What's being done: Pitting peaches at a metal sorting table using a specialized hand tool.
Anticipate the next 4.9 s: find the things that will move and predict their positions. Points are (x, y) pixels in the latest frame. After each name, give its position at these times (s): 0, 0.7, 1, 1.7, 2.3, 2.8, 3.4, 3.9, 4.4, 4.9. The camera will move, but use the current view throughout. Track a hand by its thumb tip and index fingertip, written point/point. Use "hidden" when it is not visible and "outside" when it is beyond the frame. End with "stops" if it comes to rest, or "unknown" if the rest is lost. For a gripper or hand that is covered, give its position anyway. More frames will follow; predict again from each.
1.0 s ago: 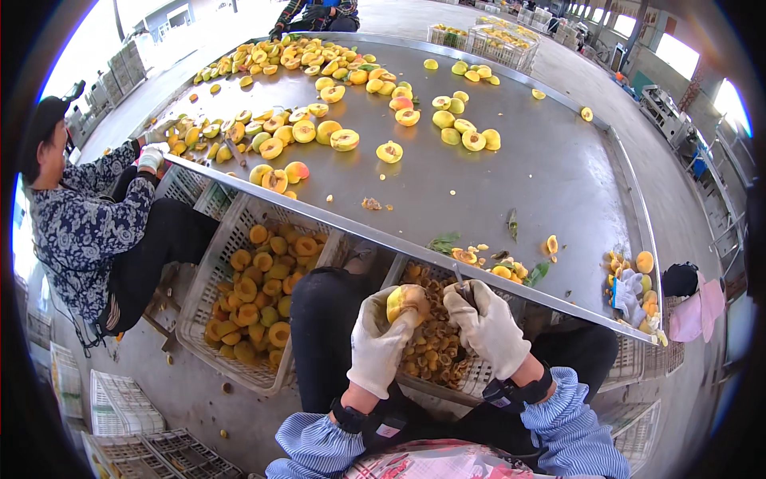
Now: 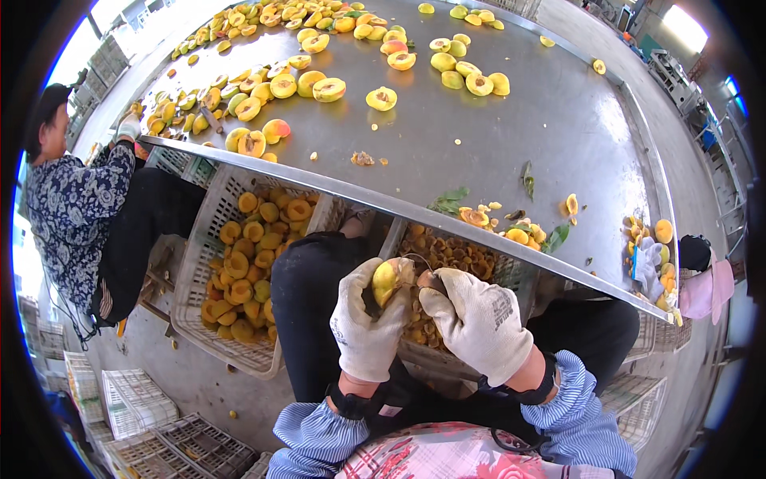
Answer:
yellow peach half: (391, 280) (393, 282) (390, 284) (402, 276) (395, 279) (404, 290) (395, 278) (399, 279) (401, 298) (390, 302)
metal loop pitting tool: (425, 277) (423, 282) (461, 275) (439, 275) (482, 280) (431, 284) (465, 276) (458, 271) (420, 301) (412, 304)
left hand: (398, 290)/(378, 266) (400, 292)/(381, 264) (398, 294)/(375, 268) (409, 290)/(390, 256) (397, 288)/(380, 252) (411, 305)/(393, 271) (404, 293)/(386, 253) (398, 285)/(398, 255) (416, 297)/(398, 252) (354, 273)/(403, 260)
right hand: (424, 299)/(439, 284) (424, 301)/(435, 289) (461, 279)/(472, 280) (449, 294)/(455, 280) (480, 286)/(488, 284) (431, 303)/(442, 293) (462, 294)/(470, 290) (461, 288)/(466, 282) (427, 320)/(434, 299) (421, 324)/(432, 307)

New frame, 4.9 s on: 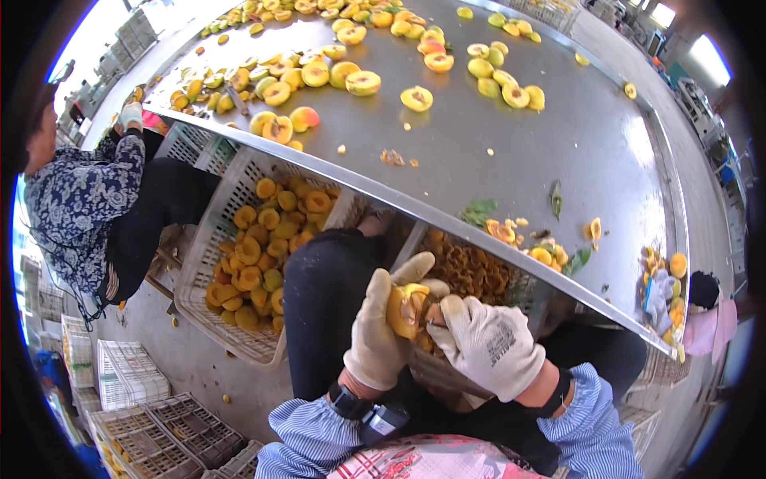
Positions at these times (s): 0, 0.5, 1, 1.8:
yellow peach half: (407, 309) (404, 313) (411, 313) (418, 323)
metal loop pitting tool: (430, 313) (422, 321) (425, 323) (429, 335)
left hand: (374, 275)/(425, 266) (426, 302)/(423, 286) (434, 308)/(427, 290) (436, 323)/(428, 300)
right hand: (436, 334)/(450, 318) (428, 344)/(443, 327) (426, 343)/(444, 329) (432, 347)/(443, 359)

